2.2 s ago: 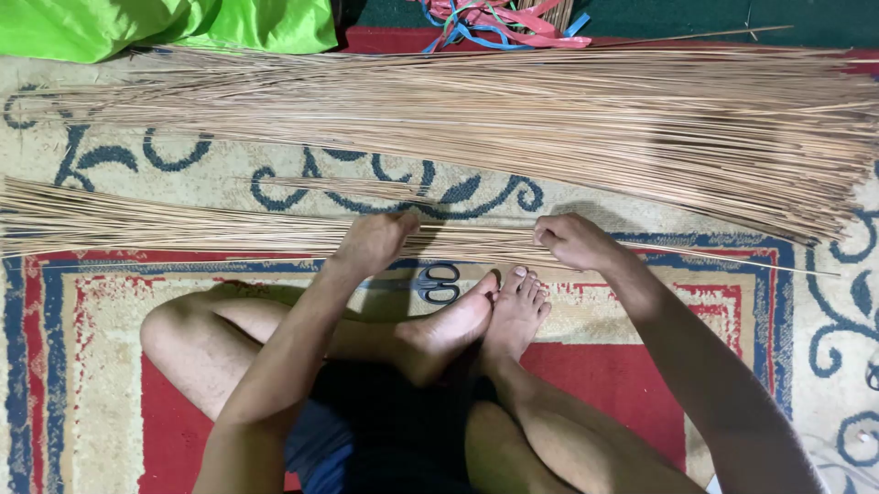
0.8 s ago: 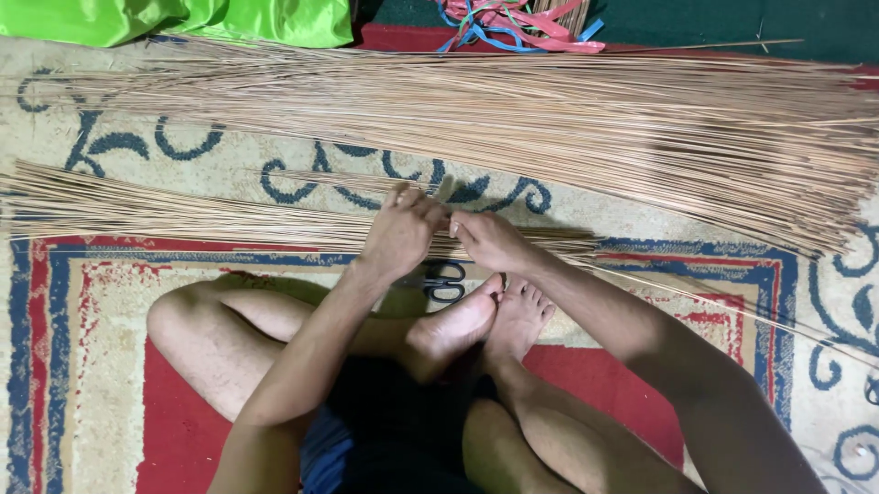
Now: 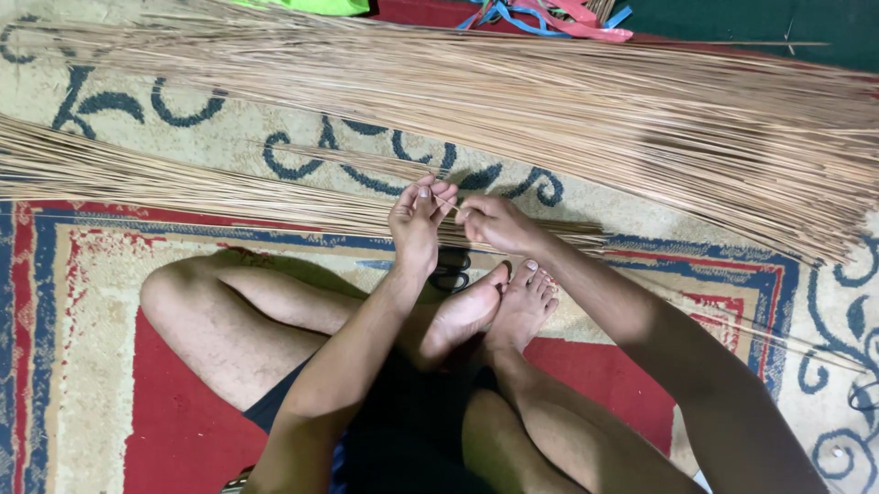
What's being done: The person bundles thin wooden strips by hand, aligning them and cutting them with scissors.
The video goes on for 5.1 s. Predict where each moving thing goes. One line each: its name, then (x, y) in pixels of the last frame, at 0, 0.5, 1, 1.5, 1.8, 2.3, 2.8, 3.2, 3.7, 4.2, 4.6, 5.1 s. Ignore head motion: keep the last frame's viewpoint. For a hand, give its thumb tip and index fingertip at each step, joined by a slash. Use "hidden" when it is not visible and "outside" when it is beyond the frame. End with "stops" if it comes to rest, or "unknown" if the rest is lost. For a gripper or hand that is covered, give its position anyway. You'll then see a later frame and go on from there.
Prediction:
black-handled scissors: (437, 268) (435, 272) (490, 250) (473, 220) (456, 217) (450, 214) (450, 204) (439, 197) (439, 267) stops
long thin wooden strip: (604, 269) (596, 272) (532, 283) (538, 315) (540, 316) (539, 313) (543, 312) (545, 314) (525, 313) (517, 256) (605, 245) (494, 204)
left hand: (424, 190)/(431, 177) (403, 190)/(412, 180) (393, 184)/(405, 176) (417, 201)/(429, 192) (417, 206)/(430, 197) (413, 206)/(426, 198) (416, 207)/(429, 203) (410, 208)/(421, 202) (381, 225)/(388, 213) (299, 175)/(306, 163) (437, 216)/(446, 189) (367, 199)/(371, 197)
right hand: (467, 217)/(461, 226) (447, 285)/(450, 266) (512, 277)/(504, 269) (491, 246)/(512, 232) (474, 246)/(505, 233) (466, 244)/(499, 229) (476, 231)/(502, 222) (451, 213)/(469, 195) (439, 283)/(448, 256) (478, 241)/(475, 251) (465, 221)/(460, 226) (522, 218)/(518, 218)

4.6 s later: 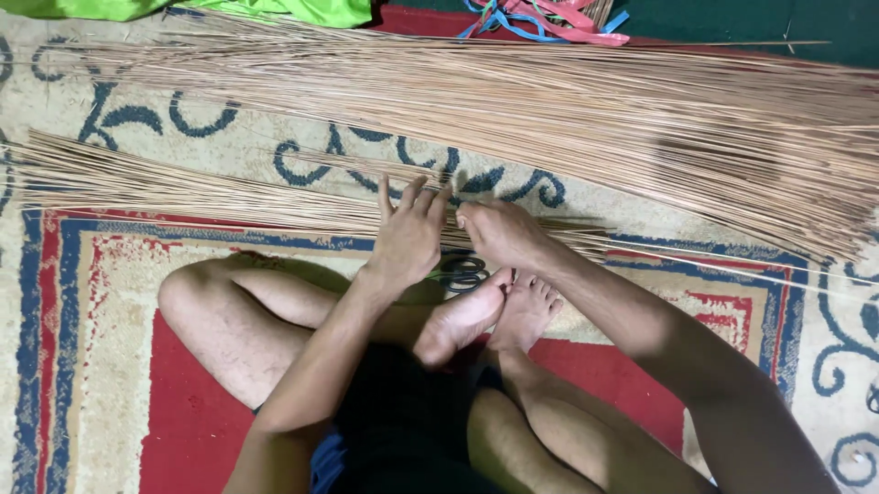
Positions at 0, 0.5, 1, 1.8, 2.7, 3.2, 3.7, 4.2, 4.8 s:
long thin wooden strip: (604, 244) (495, 206) (477, 203) (421, 201) (352, 206) (353, 207) hidden hidden hidden
left hand: (439, 218)/(448, 192) (371, 203)/(375, 202) (403, 204)/(409, 206) (387, 209)/(396, 207) (423, 239)/(428, 224) (429, 231)/(430, 227) (428, 227)/(427, 228) (436, 240)/(437, 229) (440, 254)/(447, 207)
right hand: (466, 223)/(462, 228) (523, 219)/(519, 220) (522, 218)/(517, 215) (558, 222)/(553, 218) (613, 227)/(607, 218) (609, 239)/(605, 234) (612, 257)/(607, 245) (604, 258)/(604, 248) (597, 280)/(613, 230)

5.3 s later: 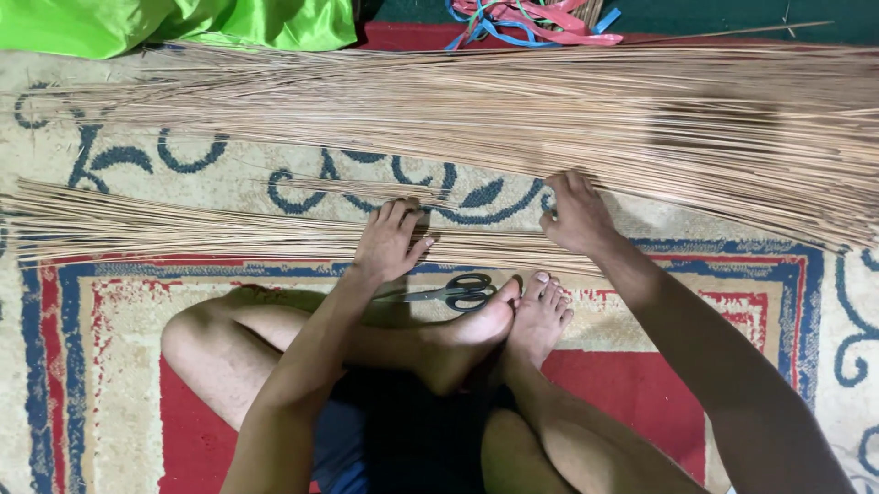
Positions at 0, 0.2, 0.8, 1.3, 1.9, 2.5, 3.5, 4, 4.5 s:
long thin wooden strip: hidden hidden hidden (415, 137) (429, 181) (419, 189) (416, 202) (395, 221) (399, 223)
left hand: (429, 242)/(421, 217) (424, 210)/(416, 200) (372, 132)/(372, 138) (380, 147)/(376, 143) (367, 186)/(372, 185) (376, 194)/(378, 196) (486, 219)/(491, 220) (488, 234)/(490, 233) (485, 235)/(490, 231)
right hand: (547, 217)/(547, 183) (501, 186)/(499, 167) (457, 159)/(455, 142) (446, 149)/(450, 148) (551, 180)/(554, 177) (553, 201)/(553, 196) (616, 232)/(605, 227) (604, 244)/(598, 241) (628, 241)/(618, 230)

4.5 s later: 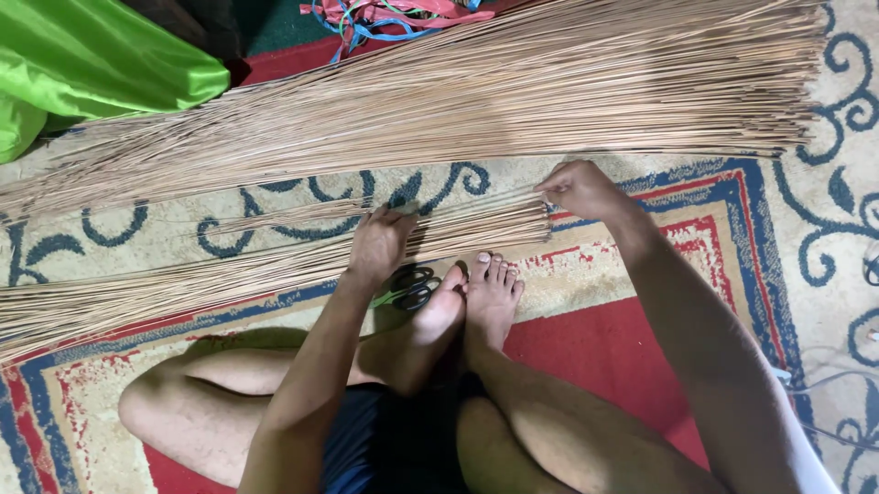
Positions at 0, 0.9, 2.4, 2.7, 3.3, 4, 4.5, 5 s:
long thin wooden strip: (323, 239) (287, 262) (293, 244) (299, 233) (394, 214) (433, 213) (490, 206) (538, 225)
left hand: (413, 228)/(418, 224) (392, 210)/(398, 218) (416, 223)/(421, 226) (381, 231)/(386, 231) (368, 238)/(373, 236) (358, 239)/(365, 234) (357, 239)/(366, 229) (404, 245)/(408, 243)
right hand: (547, 198)/(535, 190) (520, 145)/(546, 114) (453, 222)/(451, 218) (493, 213)/(483, 210) (489, 209)/(485, 209) (503, 211)/(502, 214) (495, 218)/(496, 217) (442, 234)/(441, 239)

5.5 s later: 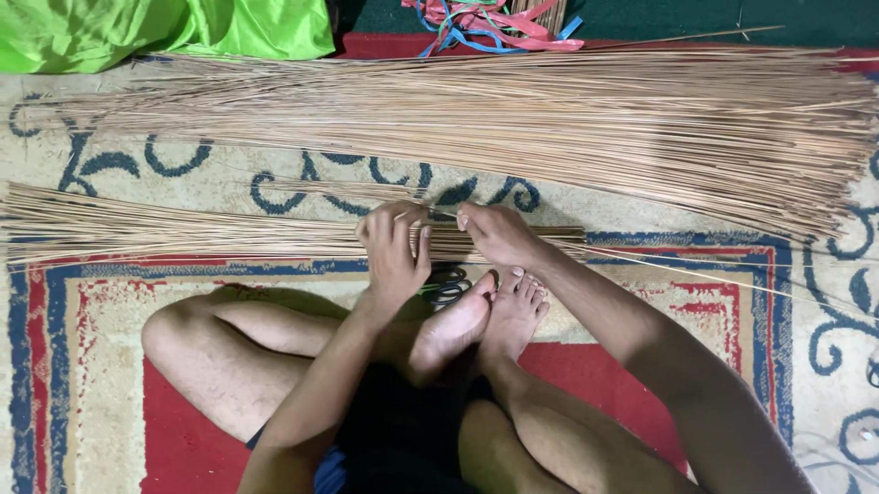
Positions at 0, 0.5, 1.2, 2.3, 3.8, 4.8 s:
black-handled scissors: (431, 287) (431, 287) (427, 297) (437, 233) (433, 236) (415, 220)
long thin wooden strip: (584, 250) (583, 259) (578, 277) (572, 280) (576, 277) (568, 279)
left hand: (428, 227)/(425, 215) (421, 206)/(427, 191) (395, 206)/(404, 194) (389, 224)/(396, 215) (390, 230)/(401, 236) (392, 232)/(400, 225)
right hand: (468, 224)/(462, 232) (450, 225)/(448, 232) (440, 307)/(445, 294) (456, 273)/(483, 257) (455, 266)/(478, 251) (431, 229)/(441, 214)

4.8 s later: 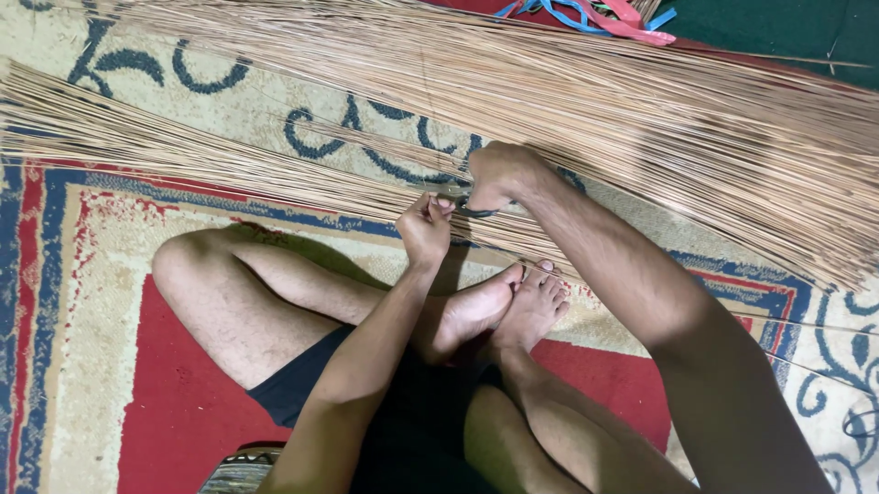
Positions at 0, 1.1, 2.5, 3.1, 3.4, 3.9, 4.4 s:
black-handled scissors: (460, 193) (448, 257) stops
long thin wooden strip: (604, 285) (536, 263) (495, 202) (394, 190) (357, 188) (352, 187) hidden
thin dark curved strip tip: (430, 110) (367, 73) (367, 73) (367, 73) (367, 73) (367, 73) (361, 60)
left hand: (431, 202)/(439, 195) (322, 180)/(328, 166) (430, 204)/(442, 199) (481, 225)/(490, 224) (429, 219)/(442, 215) (476, 227)/(486, 224) (368, 130)/(375, 109)
right hand: (479, 208)/(490, 193) (497, 255)/(486, 260) (531, 223)/(532, 222) (510, 229)/(509, 228) (561, 240)/(562, 242) (585, 246)/(585, 248) (563, 227)/(558, 209)

